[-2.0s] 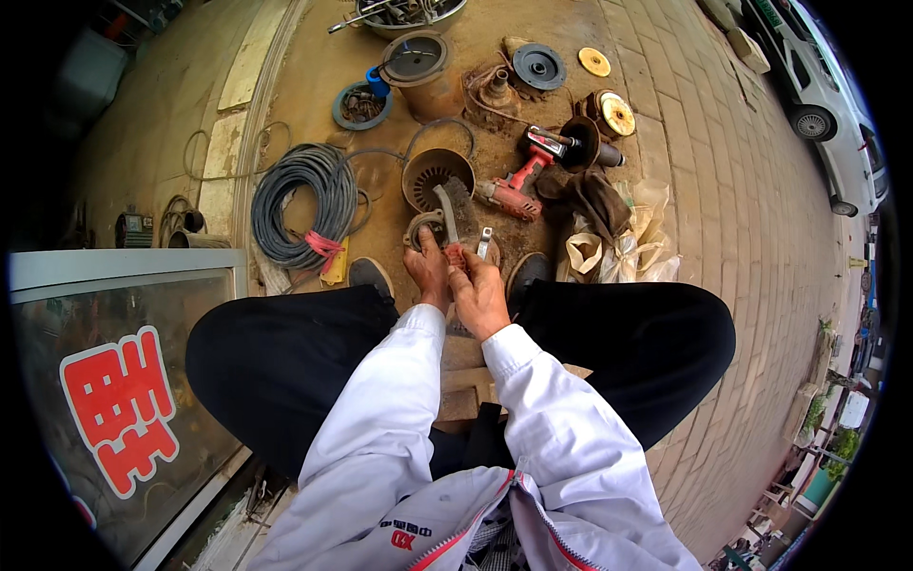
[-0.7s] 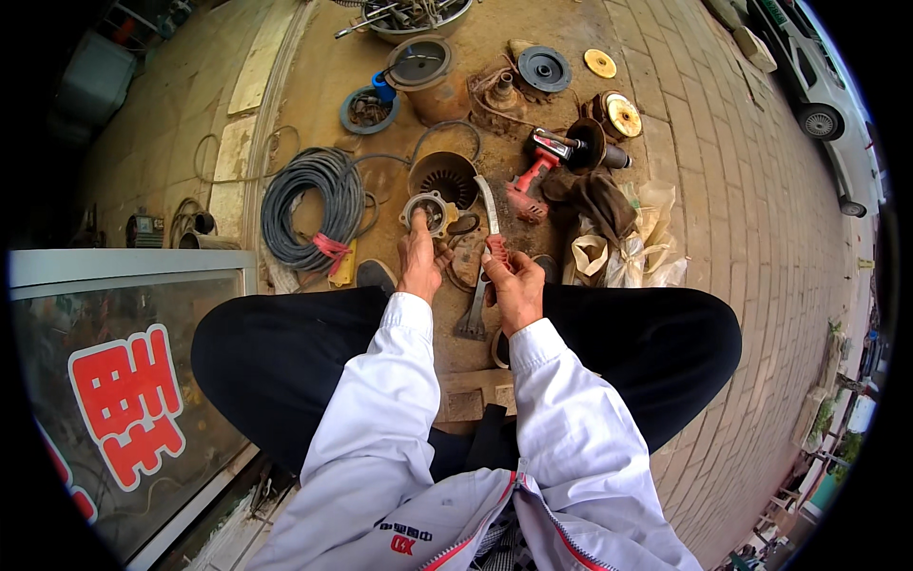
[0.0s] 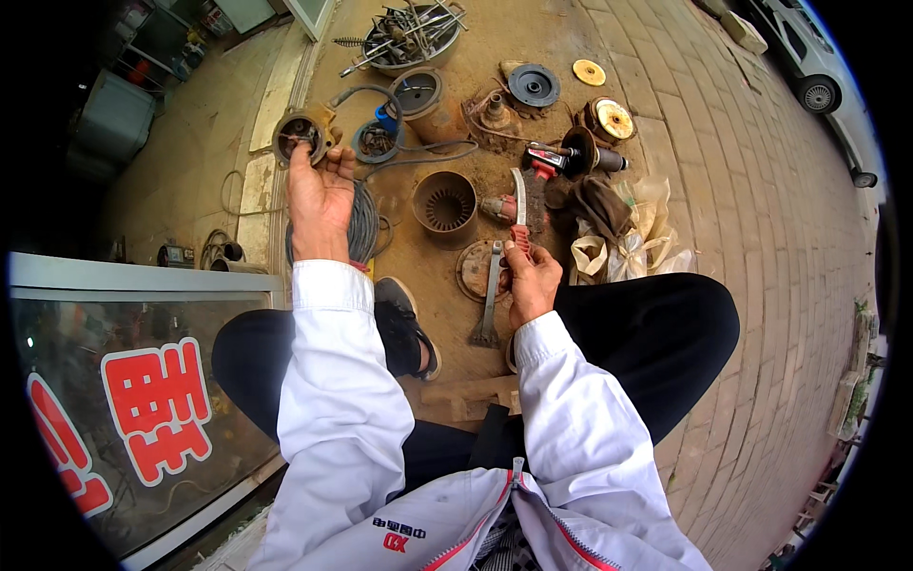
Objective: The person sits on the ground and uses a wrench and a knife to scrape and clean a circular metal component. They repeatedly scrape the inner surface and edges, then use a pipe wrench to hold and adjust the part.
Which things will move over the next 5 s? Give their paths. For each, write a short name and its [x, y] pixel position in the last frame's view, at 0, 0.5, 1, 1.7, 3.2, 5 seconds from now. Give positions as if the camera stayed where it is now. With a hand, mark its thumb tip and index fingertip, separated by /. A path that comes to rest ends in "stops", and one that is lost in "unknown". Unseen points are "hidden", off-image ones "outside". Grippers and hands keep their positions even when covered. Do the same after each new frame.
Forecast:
round metal pump cap with cable: [302, 137] [440, 211] [435, 228] [442, 232] [447, 226] [450, 237]
long wire brush with red handle: [521, 214] [511, 218] [475, 238] [469, 238] [463, 202] [478, 247]
left hand: [306, 144]/[322, 139] [443, 208]/[444, 213] [440, 227]/[442, 229] [442, 228]/[445, 230] [453, 222]/[459, 229] [451, 225]/[455, 238]
right hand: [507, 243]/[509, 244] [501, 252]/[505, 251] [474, 280]/[488, 262] [484, 280]/[493, 266] [477, 252]/[476, 215] [472, 274]/[474, 239]

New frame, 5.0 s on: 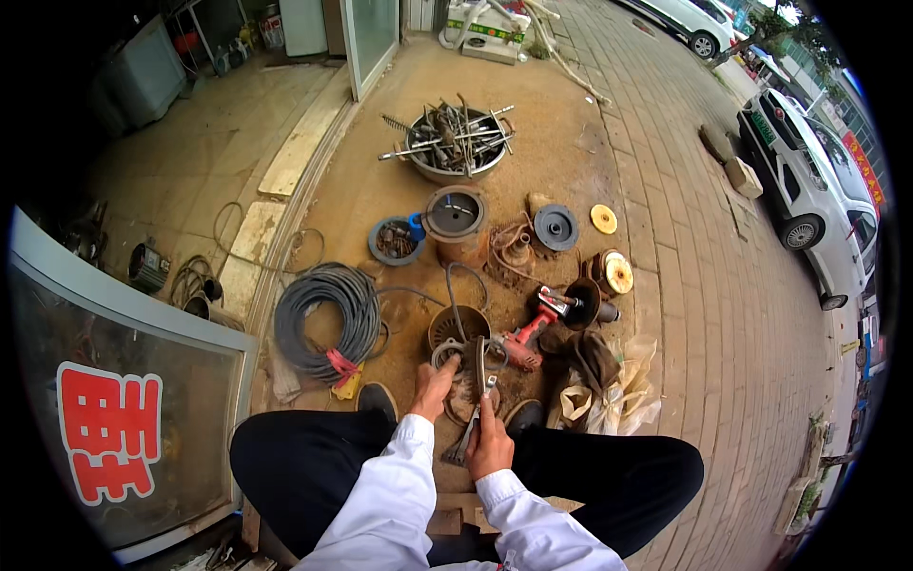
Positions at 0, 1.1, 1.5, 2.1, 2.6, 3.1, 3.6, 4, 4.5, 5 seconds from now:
long wire brush with red handle: [482, 377] [474, 338] [477, 347] [478, 323] [511, 372] [480, 374] [479, 331] [466, 315] [508, 366] [482, 369]
right hand: [471, 400]/[481, 369] [470, 393]/[480, 355] [477, 401]/[484, 365] [476, 376]/[486, 342] [502, 413]/[518, 386] [478, 418]/[487, 379] [479, 388]/[486, 350] [475, 370]/[474, 333] [503, 408]/[518, 378] [478, 413]/[490, 376]

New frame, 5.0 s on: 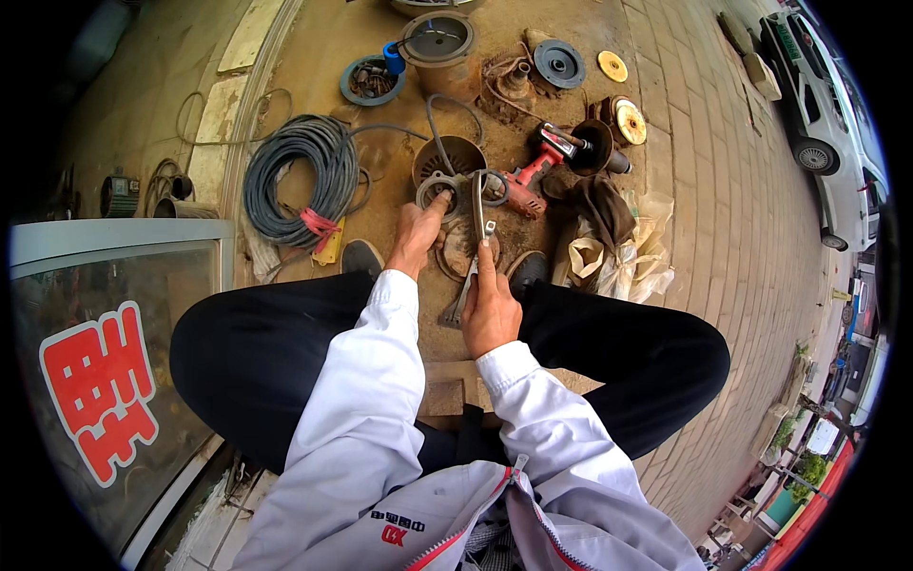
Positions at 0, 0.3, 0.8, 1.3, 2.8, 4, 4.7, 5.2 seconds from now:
round metal pump cap with cable: [438, 197] [442, 197] [447, 200] [447, 195] [448, 197] [445, 194] [444, 202] [447, 248]
long wire brush with red handle: [479, 221] [502, 136] [488, 231] [495, 221] [497, 226] [527, 247] [515, 257] [515, 257]
left hand: [447, 191]/[444, 215] [449, 189]/[446, 214] [449, 189]/[463, 212] [451, 192]/[453, 211] [450, 192]/[443, 214] [444, 187]/[444, 209] [444, 199]/[430, 195] [458, 255]/[444, 229]
right hand: [475, 274]/[489, 230] [498, 187]/[510, 153] [481, 281]/[499, 241] [485, 270]/[501, 234] [490, 286]/[507, 248] [522, 261]/[528, 257] [510, 254]/[521, 243] [459, 294]/[488, 244]

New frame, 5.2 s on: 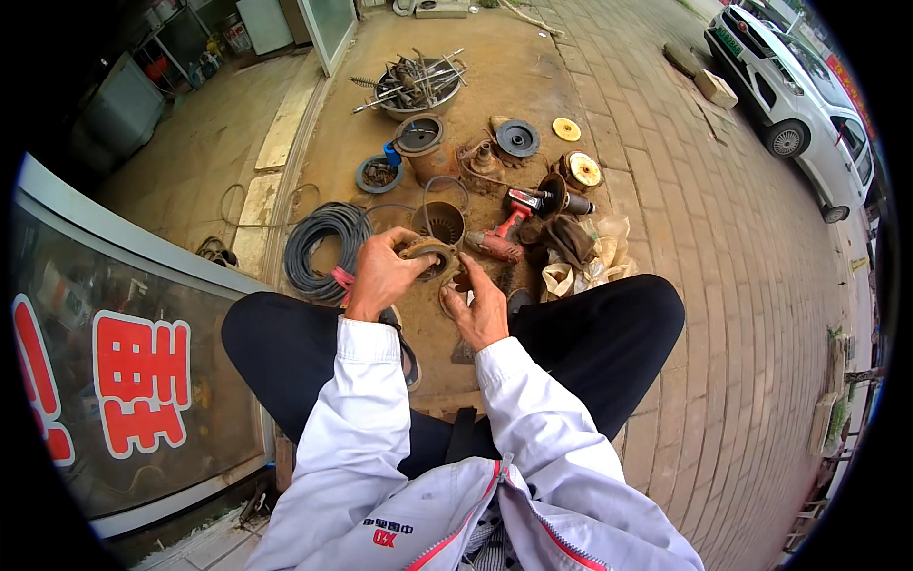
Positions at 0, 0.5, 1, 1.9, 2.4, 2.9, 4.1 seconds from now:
round metal pump cap with cable: [429, 258] [453, 251] [455, 250] [468, 283] [486, 330] hidden hidden
rusty slotted metal cylinder: [438, 224] [438, 224] [438, 224] [438, 224] [441, 246] stops
left hand: [435, 259]/[426, 246] [426, 258]/[431, 250] [423, 252]/[435, 246] [450, 281]/[451, 273] [429, 236]/[416, 237] [428, 254]/[425, 242] [424, 261]/[424, 246]
right hand: [443, 292]/[459, 256] [447, 285]/[464, 298] [445, 289]/[467, 296] [458, 311]/[471, 317] [476, 335]/[492, 340] [461, 117]/[464, 116] [471, 80]/[472, 77]

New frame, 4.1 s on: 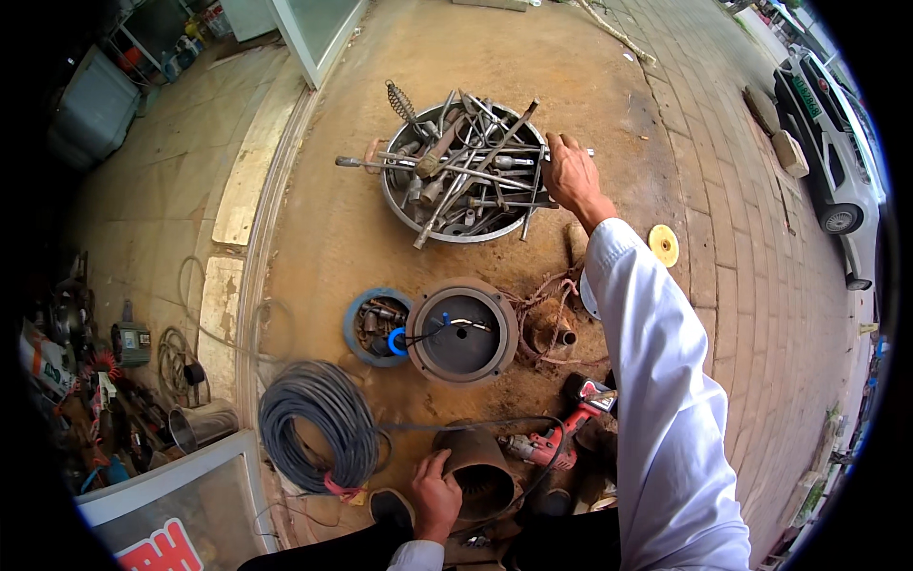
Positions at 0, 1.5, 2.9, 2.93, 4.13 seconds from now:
left hand: [447, 475]/[447, 452] [450, 482]/[450, 457] [455, 482]/[452, 454] [456, 481]/[452, 454] outside
right hand: [549, 159]/[550, 149] [516, 155]/[518, 146] [531, 135]/[535, 133] [540, 140]/[545, 136] unknown

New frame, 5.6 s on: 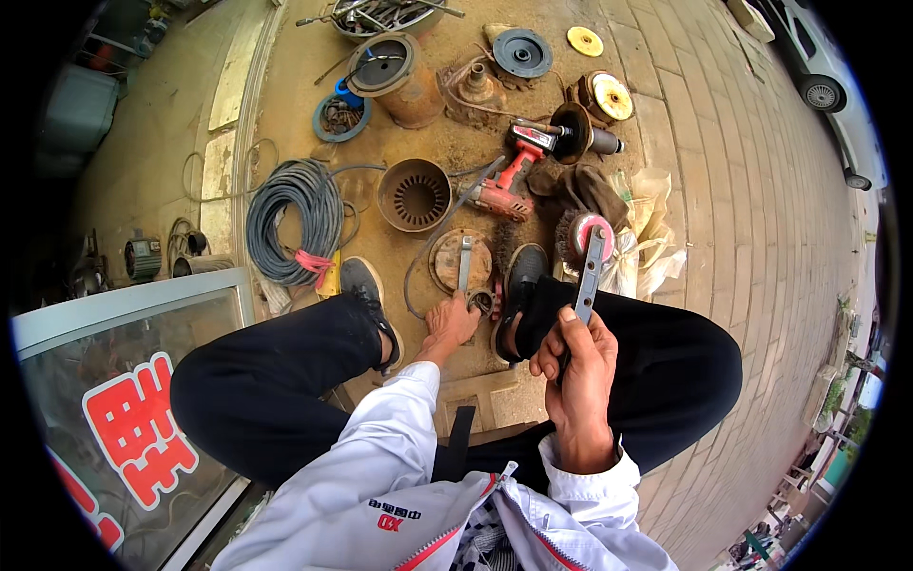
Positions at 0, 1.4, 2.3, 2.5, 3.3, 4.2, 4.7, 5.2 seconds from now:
round metal pump cap with cable: [478, 304] [416, 207] [420, 217] [422, 217] [427, 219] [425, 223] stops
red cup wire brush on flat metal handle: [589, 260] [541, 260] [486, 247] [481, 241] [468, 246] [463, 230] [462, 215] [464, 248]
left hand: [475, 309]/[457, 302] [404, 210]/[393, 214] [439, 231]/[404, 207] [435, 222]/[397, 216] [428, 218]/[429, 247] [428, 218]/[422, 244] [430, 219]/[423, 244] [428, 219]/[416, 248]
right hand: [568, 304]/[567, 331] [522, 306]/[524, 322] [484, 289]/[494, 259] [475, 279]/[491, 245] [472, 283]/[482, 248] [467, 268]/[476, 232] [468, 265]/[475, 230] [467, 275]/[475, 239]

